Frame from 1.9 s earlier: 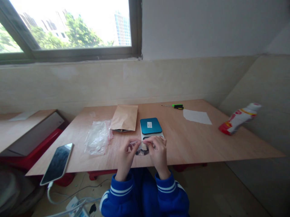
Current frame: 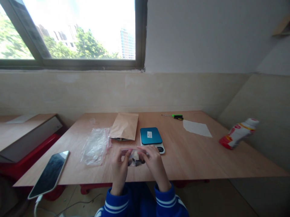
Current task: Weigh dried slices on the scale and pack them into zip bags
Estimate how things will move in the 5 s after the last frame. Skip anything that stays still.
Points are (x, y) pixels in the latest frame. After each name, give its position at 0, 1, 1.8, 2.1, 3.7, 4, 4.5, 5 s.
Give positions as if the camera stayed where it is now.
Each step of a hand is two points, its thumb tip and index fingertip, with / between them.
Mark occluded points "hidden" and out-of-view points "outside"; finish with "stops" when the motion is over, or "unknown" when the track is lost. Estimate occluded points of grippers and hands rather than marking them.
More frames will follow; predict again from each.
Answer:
clear zip bag filled with dried slices: (135, 158) (137, 163) (134, 161) (136, 161) (175, 135) stops
left hand: (131, 150)/(131, 152) (130, 151)/(129, 154) (118, 150)/(122, 155) (119, 148)/(123, 153) (112, 141)/(115, 131) (116, 136)/(119, 133) (120, 128)/(122, 126) (121, 128)/(123, 127)
right hand: (140, 151)/(137, 150) (148, 151)/(143, 157) (146, 154)/(144, 156) (150, 153)/(147, 150) (166, 140)/(166, 139) (133, 151)/(130, 146) (125, 134)/(121, 130) (127, 136)/(122, 134)

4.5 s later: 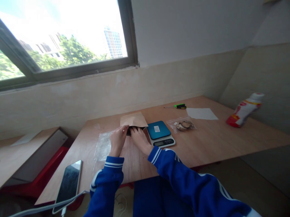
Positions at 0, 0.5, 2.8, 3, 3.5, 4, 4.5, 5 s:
tan dried slice: hidden hidden hidden hidden (141, 131) (152, 130) (153, 131) (154, 133)
right hand: (133, 133)/(128, 130) (135, 135)/(130, 134) (140, 138)/(136, 138) (142, 137)/(137, 137) (142, 133)/(139, 129) (151, 130)/(150, 128) (150, 131)/(149, 126) (133, 136)/(130, 132)

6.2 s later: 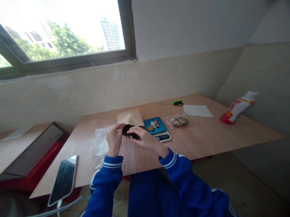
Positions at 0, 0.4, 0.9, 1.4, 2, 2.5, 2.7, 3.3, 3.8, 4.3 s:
dark dried slice: (135, 135) (154, 120) (148, 120) (149, 123) stops
handful of brown dried slices: hidden hidden hidden hidden hidden hidden hidden (135, 132) (164, 121) (162, 121)
right hand: (132, 137)/(127, 133) (151, 122)/(150, 119) (147, 120)/(144, 119) (129, 132)/(126, 129) (134, 132)/(131, 128) unknown

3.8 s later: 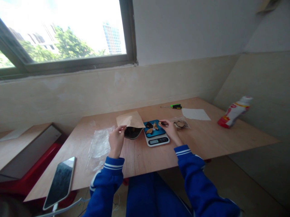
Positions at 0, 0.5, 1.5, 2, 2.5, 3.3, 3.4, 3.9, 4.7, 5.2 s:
handful of brown dried slices: (163, 124) (161, 123) (159, 131) (157, 132) (157, 133) (156, 131) stops
right hand: (159, 123)/(159, 122) (159, 126)/(159, 124) (157, 140)/(157, 138) (157, 133)/(155, 130) (157, 133)/(154, 131) (136, 138)/(130, 135) (135, 137)/(131, 133) (137, 135)/(135, 132) (137, 135)/(133, 133) (141, 134)/(139, 130)

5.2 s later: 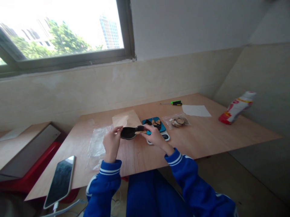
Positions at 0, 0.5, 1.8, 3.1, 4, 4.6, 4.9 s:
few brown dried slices: (140, 130) (156, 116) (156, 119) stops
dark pointed dried slice: hidden hidden hidden hidden (188, 127) (190, 129) (149, 133)
left hand: (121, 128)/(122, 127) (119, 132)/(121, 131) (122, 135)/(123, 135) (111, 149)/(111, 146) (118, 142)/(114, 136) (121, 134)/(122, 131) (120, 129)/(119, 127)
right hand: (140, 132)/(139, 128) (156, 117)/(154, 116) (162, 116)/(159, 120) (156, 121)/(154, 120) (193, 128)/(193, 127) (193, 131)/(193, 130) (156, 134)/(153, 134)

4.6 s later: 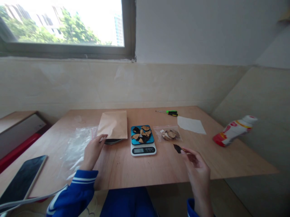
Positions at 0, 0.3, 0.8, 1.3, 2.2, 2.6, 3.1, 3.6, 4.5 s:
dark pointed dried slice: (178, 148) (129, 146) (121, 144) (149, 141) (161, 133) (195, 147) (177, 145) (159, 142) (147, 140)
left hand: (104, 139)/(107, 135) (102, 134)/(102, 131) (100, 132)/(100, 129) (107, 138)/(108, 137) (96, 150)/(96, 146) (97, 151)/(95, 147) (109, 140)/(112, 136) (105, 134)/(108, 131) (104, 132)/(108, 130)
right hand: (181, 152)/(181, 149) (136, 150)/(133, 149) (123, 146)/(118, 143) (148, 145)/(147, 141) (167, 136)/(167, 136) (200, 154)/(204, 153) (182, 151)/(183, 152) (163, 149)/(164, 148) (152, 145)/(152, 145)

